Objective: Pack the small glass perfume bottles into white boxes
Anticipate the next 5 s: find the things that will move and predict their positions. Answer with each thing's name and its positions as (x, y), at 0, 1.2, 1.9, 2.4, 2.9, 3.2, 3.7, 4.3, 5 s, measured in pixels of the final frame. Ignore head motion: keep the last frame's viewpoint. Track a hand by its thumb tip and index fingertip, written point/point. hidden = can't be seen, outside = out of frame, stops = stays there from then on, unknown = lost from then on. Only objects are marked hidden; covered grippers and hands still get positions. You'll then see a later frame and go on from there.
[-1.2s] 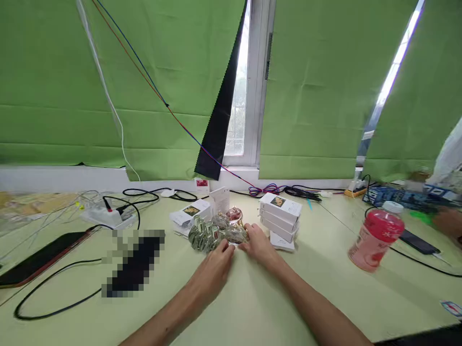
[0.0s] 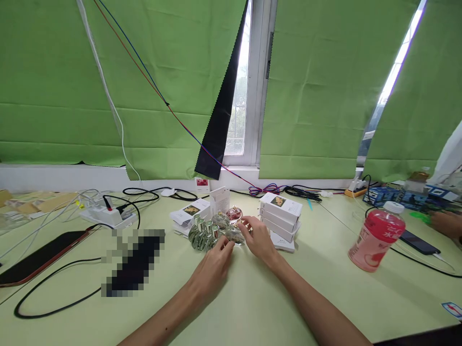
small clear glass perfume bottle: (234, 235) (237, 238) (237, 239) (235, 243) stops
left hand: (227, 252)/(235, 255) (228, 243)/(234, 245) (228, 242)/(232, 240) (226, 240)/(227, 237) (226, 241)/(228, 237) (226, 240)/(227, 238) (228, 242)/(227, 237) (232, 251)/(237, 240) (232, 252)/(238, 243)
right hand: (241, 224)/(238, 223) (238, 244)/(237, 236) (235, 242)/(230, 227) (229, 246)/(224, 242) (229, 247)/(224, 242) (228, 245)/(224, 243) (234, 238)/(227, 237) (242, 225)/(238, 223) (239, 228)/(233, 226)

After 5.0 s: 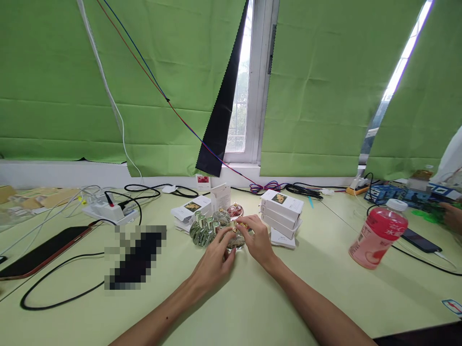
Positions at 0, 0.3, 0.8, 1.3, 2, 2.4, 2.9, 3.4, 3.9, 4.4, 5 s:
left hand: (233, 248)/(239, 240) (233, 249)/(240, 239) (233, 248)/(240, 240) (233, 249)/(240, 241) (233, 249)/(240, 243) (234, 250)/(238, 246) stops
right hand: (239, 225)/(234, 223) (237, 227)/(230, 225) (235, 228)/(229, 226) (236, 227)/(232, 226) (235, 228)/(230, 227) (235, 229)/(231, 229) (236, 227)/(231, 226) (235, 227)/(231, 227) (235, 228)/(231, 229) (236, 228)/(227, 230) (236, 227)/(231, 233)

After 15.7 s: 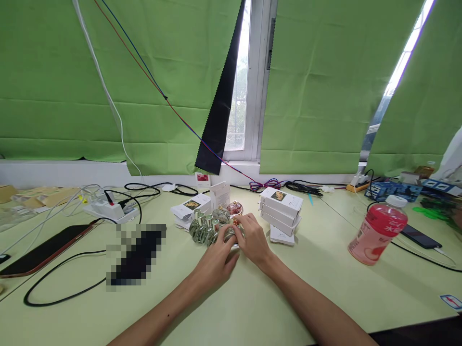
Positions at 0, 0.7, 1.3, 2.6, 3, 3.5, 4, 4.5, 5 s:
right hand: (235, 225)/(231, 222) (234, 226)/(231, 221) (235, 226)/(232, 222) (234, 226)/(231, 222) (235, 225)/(230, 227) (236, 224)/(231, 230) stops

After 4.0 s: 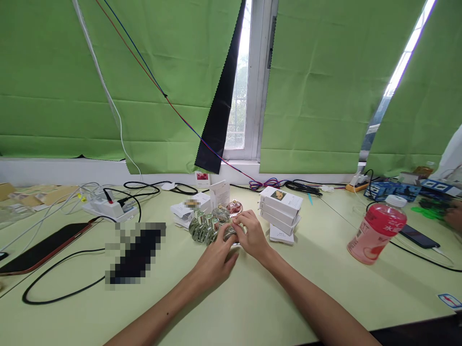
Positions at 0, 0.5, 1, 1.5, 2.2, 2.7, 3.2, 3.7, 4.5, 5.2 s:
right hand: (235, 223)/(232, 229) (235, 223)/(232, 231) (235, 223)/(231, 231) (235, 224)/(230, 228) (235, 224)/(231, 220) (235, 224)/(231, 221) (235, 225)/(232, 219) (239, 219)/(237, 213) (247, 222)/(244, 217) (247, 226)/(245, 222)

